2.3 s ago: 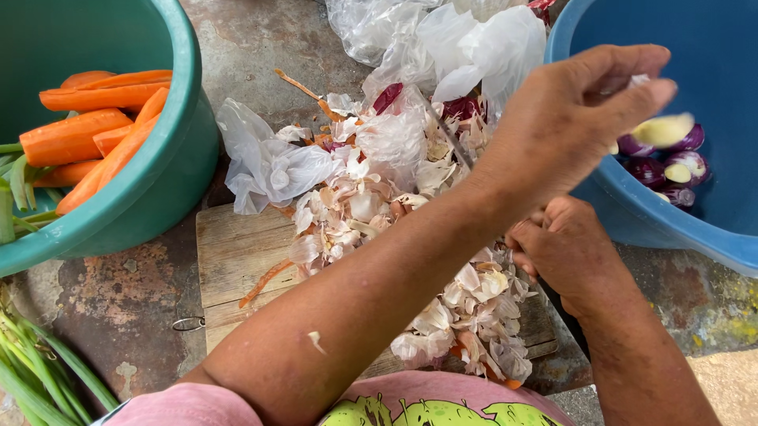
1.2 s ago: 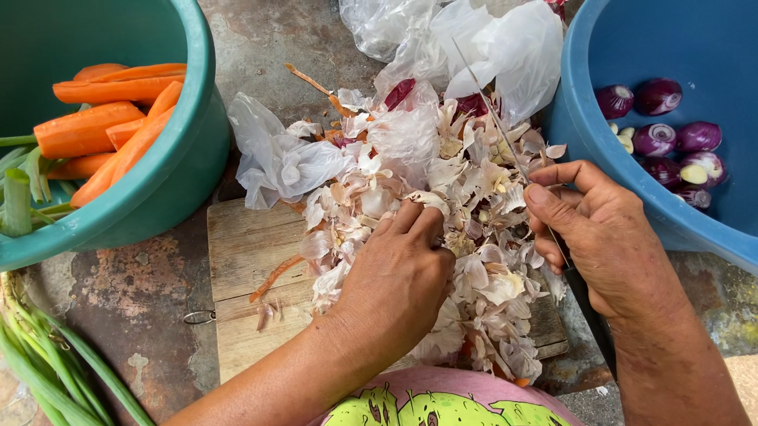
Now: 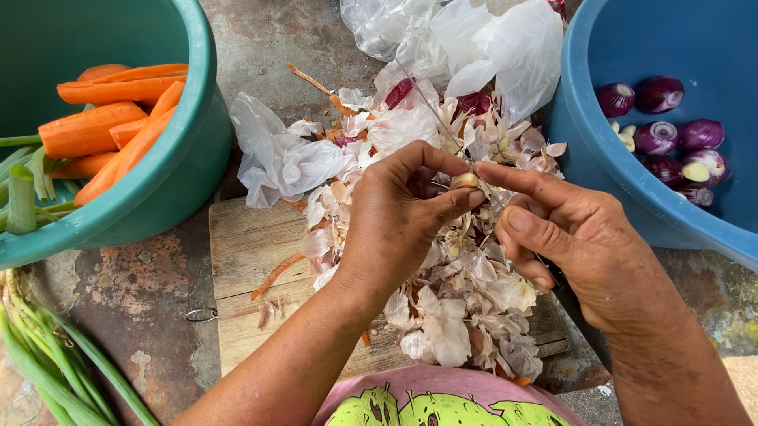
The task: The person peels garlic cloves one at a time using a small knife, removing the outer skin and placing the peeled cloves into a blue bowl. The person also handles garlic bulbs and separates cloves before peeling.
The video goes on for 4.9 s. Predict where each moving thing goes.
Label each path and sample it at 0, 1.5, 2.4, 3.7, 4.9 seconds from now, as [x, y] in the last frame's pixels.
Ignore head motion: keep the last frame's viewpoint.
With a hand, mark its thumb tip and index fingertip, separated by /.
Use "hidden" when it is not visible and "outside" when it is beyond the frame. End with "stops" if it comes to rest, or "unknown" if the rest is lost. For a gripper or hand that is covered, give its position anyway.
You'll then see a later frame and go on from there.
black-handled knife: [503, 213] [532, 191] [525, 198] [510, 198] [514, 208]
small garlic clove: [465, 182] [476, 176] [482, 180] [479, 179] [469, 171]
left hand: [479, 196]/[468, 178] [463, 173]/[470, 160] [463, 170]/[480, 169] [462, 165]/[475, 168] [475, 175]/[479, 151]
right hand: [509, 212]/[485, 172] [551, 188]/[519, 149] [553, 200]/[511, 171] [540, 197]/[497, 182] [545, 190]/[493, 195]

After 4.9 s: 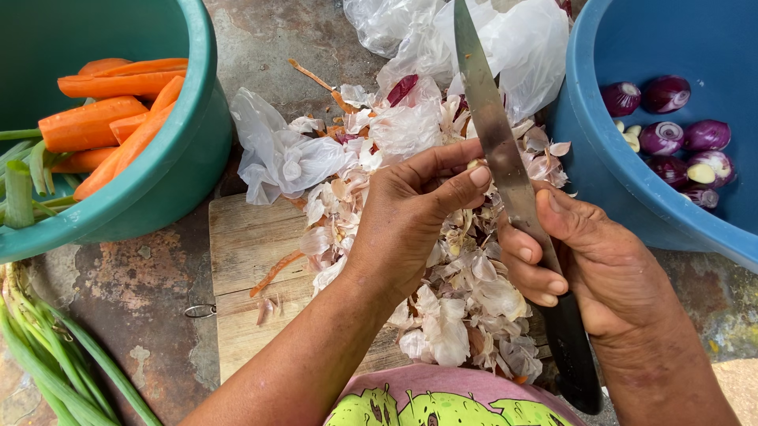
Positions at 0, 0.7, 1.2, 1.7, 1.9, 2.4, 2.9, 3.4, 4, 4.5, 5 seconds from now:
black-handled knife: [522, 207] [513, 206] [518, 203] [515, 199] [512, 201] [510, 198] [523, 196] stops
left hand: [484, 173]/[487, 149] [474, 174]/[473, 157] [466, 171]/[468, 161] [465, 170]/[462, 161] [468, 169]/[464, 162] [468, 161]/[460, 158] [471, 165]/[465, 160] [472, 165]/[472, 161] [477, 166]/[477, 159] [471, 166]/[473, 156] [483, 173]/[479, 163]
right hand: [554, 189]/[500, 194] [538, 195]/[492, 173] [549, 192]/[503, 177] [544, 192]/[497, 173] [536, 192]/[494, 173] [531, 199]/[495, 162] [555, 179]/[517, 163] [543, 196]/[505, 182] [537, 201]/[505, 169] [554, 188]/[510, 163] [538, 201]/[504, 163]

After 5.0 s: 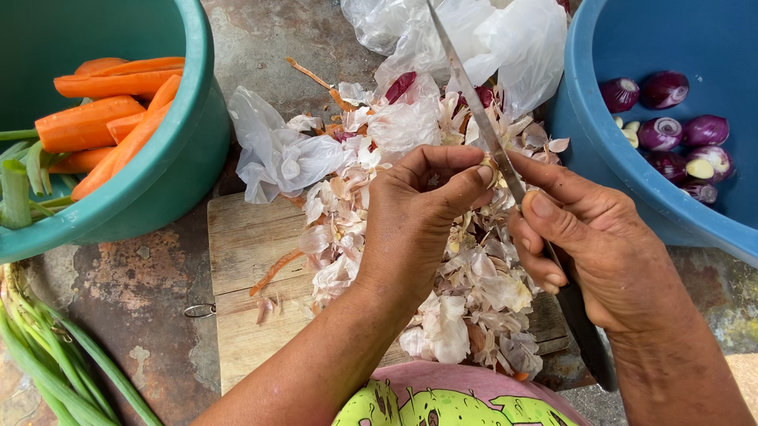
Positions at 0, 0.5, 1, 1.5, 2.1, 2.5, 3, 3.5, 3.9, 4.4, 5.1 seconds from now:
black-handled knife: [519, 195] [527, 195] [512, 195] [526, 192] [517, 190] [516, 186] [546, 190] [444, 169] [535, 247] [528, 266] [494, 194]
small garlic clove: [488, 172] [490, 172] [488, 160] [497, 167] [494, 161] [496, 162] [484, 146] hidden hidden hidden hidden
garlic bulb piece with papery skin: hidden hidden hidden hidden hidden hidden hidden hidden hidden [430, 201] [447, 133]
left hand: [481, 171]/[476, 162] [484, 171]/[480, 159] [474, 157]/[475, 148] [483, 159]/[491, 157] [476, 153]/[487, 153] [482, 153]/[487, 144] [470, 145]/[481, 126] [633, 63]/[621, 42] [425, 130]/[425, 129] [423, 213]/[423, 181] [452, 121]/[460, 155]
right hand: [536, 199]/[502, 161] [555, 187]/[511, 167] [525, 207]/[503, 154] [548, 194]/[515, 163] [533, 204]/[511, 165] [533, 202]/[516, 159] [566, 172]/[535, 154] [476, 222]/[484, 213] [521, 214]/[510, 226] [510, 222]/[494, 223] [504, 203]/[483, 157]

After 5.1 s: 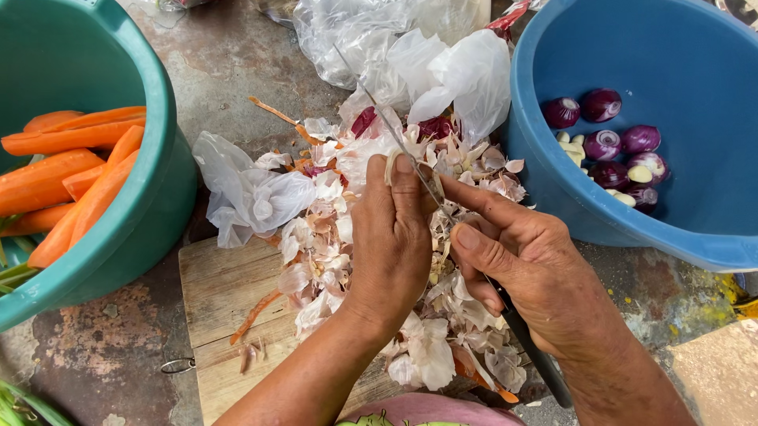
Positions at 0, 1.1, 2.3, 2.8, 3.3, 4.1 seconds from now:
black-handled knife: [452, 222] [449, 216] [449, 221] [442, 218] [446, 197] [493, 201]
garlic bulb piece with papery skin: [403, 169] [409, 167] [411, 164] [415, 173] [420, 182] [444, 195]
left hand: [405, 159]/[417, 188] [410, 159]/[430, 172] [414, 150]/[439, 194] [414, 161]/[435, 206] [428, 175]/[449, 213] [442, 176]/[471, 211]
right hand: [461, 232]/[440, 188] [459, 236]/[444, 179] [471, 252]/[454, 174] [459, 255]/[451, 183] [457, 220]/[453, 198] [517, 171]/[495, 199]

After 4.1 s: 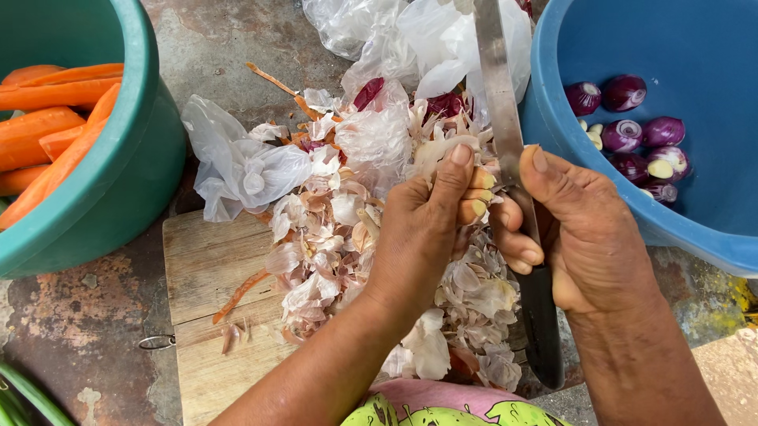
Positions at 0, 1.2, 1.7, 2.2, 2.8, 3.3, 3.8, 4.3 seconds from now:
black-handled knife: [514, 183] [486, 195] [521, 195] [538, 183] [536, 191] [544, 203] [536, 195] [462, 205]
garlic bulb piece with papery skin: [459, 175] [420, 155] [454, 195] [421, 192] [438, 192] [405, 179] [412, 186] [419, 193]
plump garlic clove: hidden hidden hidden [477, 192] [475, 192] [501, 195] [485, 183] [451, 159]
left hand: [460, 153]/[487, 194] [417, 149]/[438, 147] [453, 181]/[463, 163] [417, 172]/[451, 168] [475, 188]/[477, 177] [416, 147]/[437, 167] [480, 183]/[484, 175] [431, 131]/[446, 155]
right hand: [544, 152]/[516, 182] [497, 184]/[491, 132] [467, 196]/[466, 194] [504, 190]/[490, 189] [494, 193]/[485, 186] [529, 186]/[507, 201] [517, 173]/[493, 179] [480, 233]/[467, 163]

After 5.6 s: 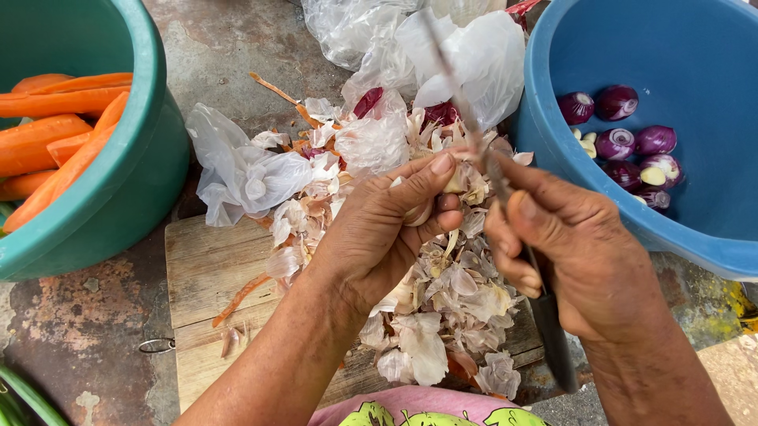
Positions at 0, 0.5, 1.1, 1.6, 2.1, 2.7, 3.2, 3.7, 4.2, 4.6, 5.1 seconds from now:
black-handled knife: [502, 201] [493, 219] [502, 221] [486, 223] [485, 228] [499, 223] [488, 225] [489, 225] [509, 220] [489, 221] [506, 228]
garlic bulb piece with papery skin: [415, 208] [398, 190] [393, 192] [407, 196] [400, 196] [396, 192] [395, 194] [393, 191] [393, 190] [394, 191] [413, 202]
plump garlic clove: [455, 175] [452, 174] [448, 183] [456, 195] [445, 182] [442, 183] [442, 182] [444, 178] [442, 176] [444, 178] [438, 174]
left hand: [438, 158]/[462, 158] [448, 179]/[448, 159] [438, 181]/[453, 159] [452, 188]/[455, 174] [442, 179]/[441, 168] [435, 174]/[443, 164] [433, 177]/[443, 160] [434, 172]/[443, 161] [432, 170]/[442, 160] [434, 172]/[444, 161] [417, 158]/[440, 152]
right hand: [522, 198]/[483, 166] [509, 201]/[462, 184] [529, 193]/[482, 203] [495, 207]/[461, 191] [496, 203]/[462, 186] [514, 190]/[494, 205] [490, 215]/[463, 181] [494, 213]/[460, 165] [522, 184]/[472, 175] [500, 209]/[469, 179] [514, 198]/[488, 209]

